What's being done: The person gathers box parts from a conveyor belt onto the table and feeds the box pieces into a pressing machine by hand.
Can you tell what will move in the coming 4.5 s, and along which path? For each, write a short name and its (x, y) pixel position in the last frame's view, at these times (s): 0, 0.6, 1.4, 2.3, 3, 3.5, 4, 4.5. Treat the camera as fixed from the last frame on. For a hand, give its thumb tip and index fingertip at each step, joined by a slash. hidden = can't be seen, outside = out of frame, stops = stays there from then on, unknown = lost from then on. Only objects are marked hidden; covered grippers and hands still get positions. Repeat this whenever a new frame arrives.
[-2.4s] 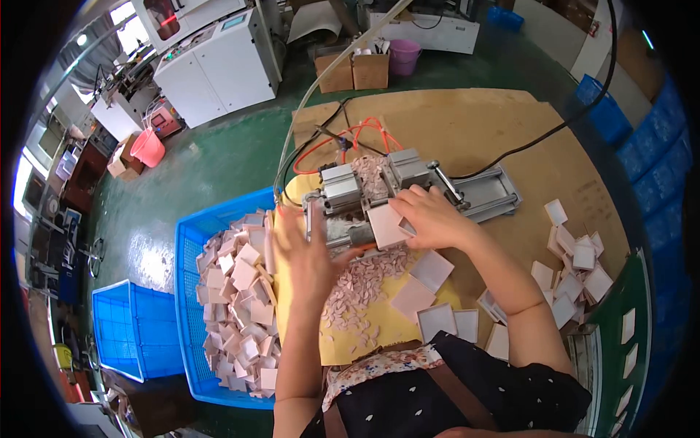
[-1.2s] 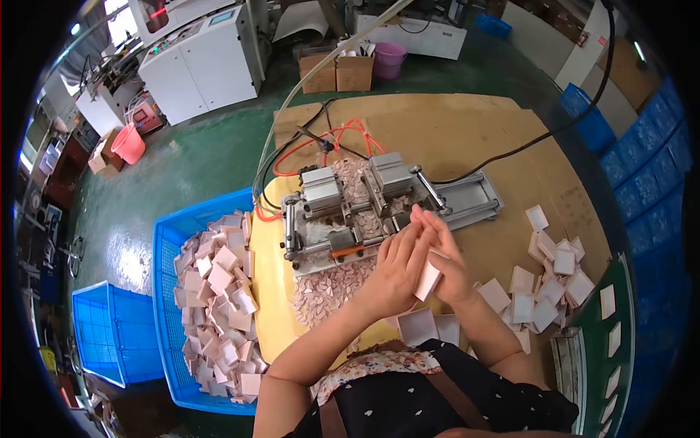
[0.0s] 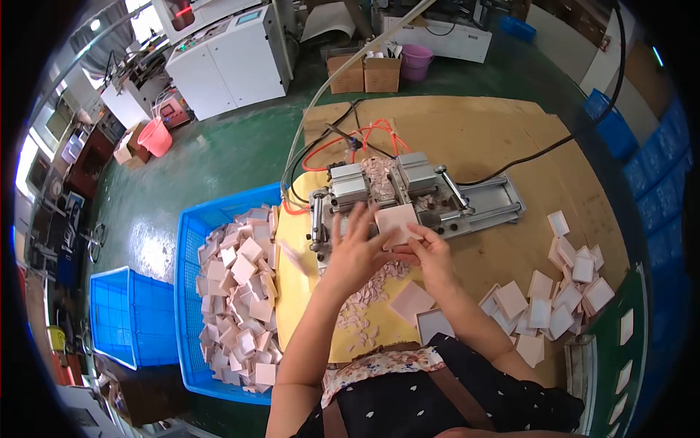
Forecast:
pink box lid: (396, 224) (317, 224) hidden hidden hidden hidden hidden hidden
pink box lid: (411, 302) (390, 234) (316, 225) hidden hidden hidden hidden hidden
pink box lid: (435, 325) (435, 325) (404, 234) (363, 214) hidden hidden hidden hidden
pink box lid: hidden hidden hidden hidden hidden (403, 289) (401, 299) (387, 299)
pink box lid: hidden hidden hidden hidden hidden hidden (503, 349) (472, 349)
left hand: (390, 254)/(387, 220) (347, 237)/(314, 199) (346, 240)/(310, 201) (361, 219)/(343, 187) (492, 324)/(526, 294) (414, 314)/(398, 268) (412, 321)/(389, 275) (398, 317)/(375, 282)
right hand: (410, 237)/(409, 223) (396, 258)/(394, 232) (413, 248)/(413, 240) (551, 354)/(560, 352) (576, 293)/(572, 285) (502, 298)/(504, 285) (518, 295)/(525, 271) (463, 374)/(475, 348)

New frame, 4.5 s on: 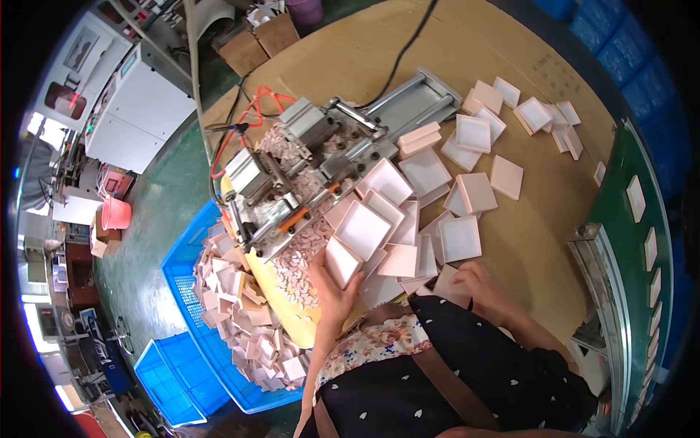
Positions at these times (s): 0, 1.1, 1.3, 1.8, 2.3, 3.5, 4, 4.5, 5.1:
pink box lid: (341, 263) (305, 184) (309, 184) hidden hidden hidden hidden hidden hidden
pink box lid: (452, 285) (356, 173) (313, 159) (291, 194) (222, 236) hidden hidden hidden hidden
stack of pink box lids: (419, 139) (419, 139) (419, 139) (419, 139) (420, 149) (392, 190) (394, 179) (393, 176) (364, 180)
pink box lid: hidden hidden hidden hidden hidden (303, 204) (288, 191) (308, 185) (233, 214)
left hand: (361, 275)/(321, 251) (323, 201)/(307, 188) (326, 205)/(305, 182) (314, 216)/(294, 195) (255, 234)/(212, 226) (320, 222)/(306, 194) (303, 218)/(282, 199) (313, 210)/(298, 190) (262, 227)/(220, 216)
right hand: (458, 310)/(458, 280) (386, 206)/(389, 160) (355, 179)/(341, 140) (329, 200)/(310, 179) (442, 158)/(433, 135) (417, 186)/(406, 185) (416, 183)/(406, 187) (420, 179)/(408, 184) (395, 180)/(378, 189)

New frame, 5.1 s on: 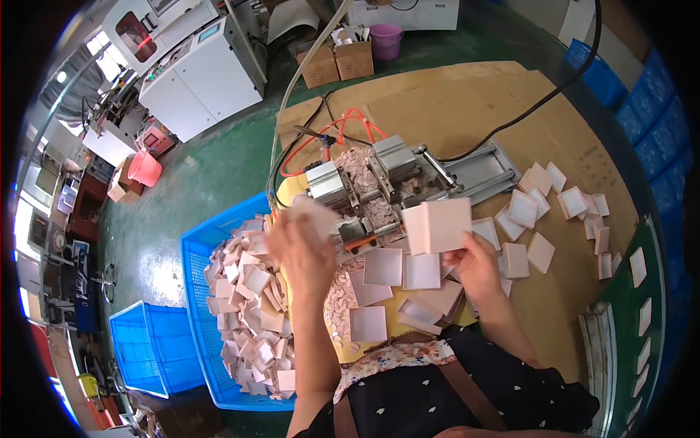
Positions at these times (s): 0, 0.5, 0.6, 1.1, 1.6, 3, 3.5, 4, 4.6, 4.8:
stack of pink box lids: (440, 226) (403, 216) (400, 215) (451, 225) (455, 227) hidden hidden hidden (416, 230) (384, 224)
pink box lid: hidden (371, 219) (370, 218) (388, 216) (391, 216) hidden hidden hidden hidden hidden
left hand: (334, 239)/(302, 215) (382, 242)/(375, 220) (381, 241)/(371, 220) (393, 240)/(380, 215) (392, 239)/(385, 213) unknown
right hand: (467, 233)/(452, 237) (425, 221)/(413, 225) (423, 220)/(410, 223) (470, 232)/(461, 236) (476, 233)/(465, 238) unknown

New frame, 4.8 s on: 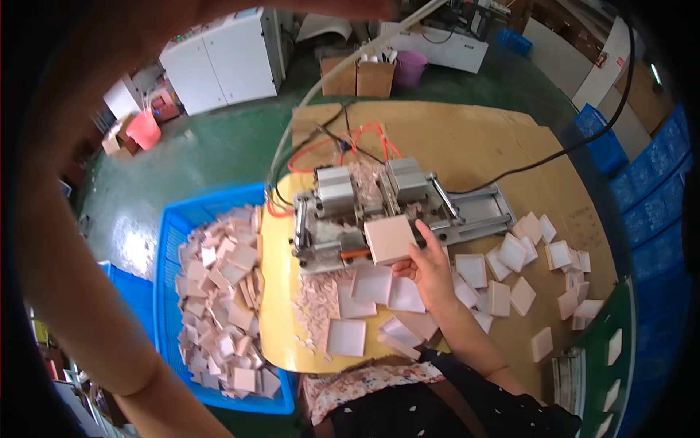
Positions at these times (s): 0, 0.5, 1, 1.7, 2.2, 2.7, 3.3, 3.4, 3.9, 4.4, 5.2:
stack of pink box lids: (390, 239) (391, 231) (328, 218) hidden hidden hidden hidden hidden hidden hidden hidden
pink box lid: (372, 284) (372, 284) (363, 283) (386, 237) (385, 234) hidden hidden hidden hidden hidden hidden
pink box lid: (346, 337) (346, 337) (346, 337) (346, 337) (347, 335) (325, 339) (337, 322) (337, 298) (391, 232) hidden hidden
pink box lid: hidden hidden hidden (359, 294) (359, 294) (355, 293) (424, 276) (434, 269) (444, 253) (385, 232) hidden
pink box lid: (406, 295) (406, 295) (406, 295) (406, 295) (406, 295) (406, 295) (406, 295) (406, 295) (406, 295) (406, 295) (388, 233)
right hand: (413, 246)/(407, 233) (402, 251)/(406, 236) (370, 303)/(373, 293) (400, 249)/(390, 245) (397, 244)/(387, 243) (345, 314)/(345, 297) (431, 292)/(434, 276) (448, 282)/(448, 265) (462, 263)/(454, 249) (396, 245)/(391, 234) (395, 252)/(388, 245)

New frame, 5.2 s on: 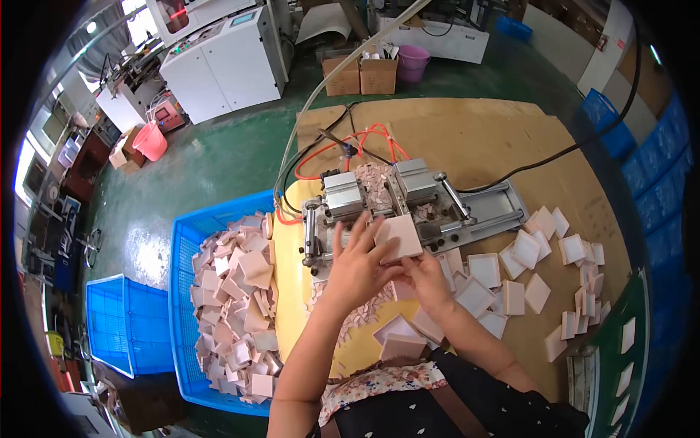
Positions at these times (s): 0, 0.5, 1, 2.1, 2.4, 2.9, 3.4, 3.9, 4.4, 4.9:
pink box lid: (398, 238) (344, 223) hidden hidden hidden hidden hidden hidden hidden hidden
pink box lid: hidden (409, 272) (402, 238) hidden hidden hidden hidden hidden hidden hidden
pink box lid: (402, 348) (402, 348) (400, 347) (401, 233) hidden hidden hidden hidden hidden hidden
pink box lid: (395, 330) (395, 330) (395, 330) (371, 310) (396, 238) (393, 229) hidden hidden hidden hidden
pink box lid: (429, 324) (429, 324) (429, 324) (429, 324) (429, 324) (414, 321) (400, 240) (272, 240) hidden hidden
pink box lid: hidden hidden hidden hidden hidden hidden hidden (400, 243) (395, 229) hidden
pink box lid: hidden hidden hidden hidden hidden hidden (426, 319) (426, 319) (414, 316) (400, 240)
left hand: (392, 268)/(391, 233) (363, 250)/(345, 207) (399, 261)/(402, 233) (394, 257)/(390, 222) (379, 267)/(363, 223) (390, 253)/(389, 219) (396, 264)/(394, 245) (357, 255)/(326, 209) (393, 254)/(383, 221) (399, 262)/(397, 237)
right hand: (406, 256)/(399, 250) (418, 293)/(415, 283) (405, 332)/(409, 315) (381, 333)/(379, 328) (417, 253)/(409, 251) (422, 328)/(414, 307) (418, 280)/(415, 255) (417, 260)/(411, 258) (404, 327)/(409, 320) (410, 275)/(412, 270)

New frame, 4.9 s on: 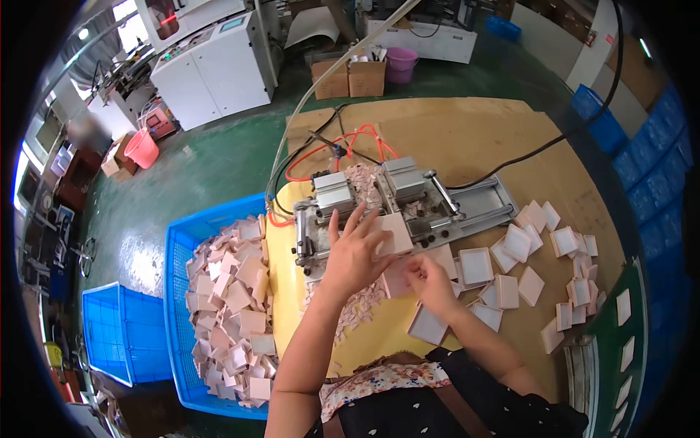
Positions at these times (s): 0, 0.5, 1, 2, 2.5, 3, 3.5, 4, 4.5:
pink box lid: (397, 279) (390, 290) (387, 237) hidden hidden hidden hidden hidden hidden
pink box lid: hidden hidden (429, 307) (396, 234) (244, 271) hidden hidden hidden hidden
pink box lid: hidden hidden hidden (429, 267) (401, 294) (380, 238) (315, 230) hidden hidden
pink box lid: hidden hidden hidden hidden hidden (408, 292) (393, 268) (397, 234) hidden
pink box lid: (475, 266) (475, 266) (475, 266) (475, 266) (475, 266) (475, 266) (475, 266) (470, 262) (387, 234)
left hand: (391, 258)/(387, 234) (289, 271)/(249, 248) (385, 263)/(383, 237) (393, 258)/(391, 236) (267, 270)/(226, 252) (381, 262)/(377, 239) (341, 250)/(314, 212) (392, 256)/(392, 233) (370, 267)/(348, 227)
right hand: (402, 271)/(404, 267) (400, 304)/(391, 282) (399, 258)/(399, 238) (429, 283)/(434, 262) (413, 300)/(407, 283) (398, 266)/(386, 238) (403, 283)/(396, 272) (452, 259)/(463, 257) (398, 250)/(394, 246)

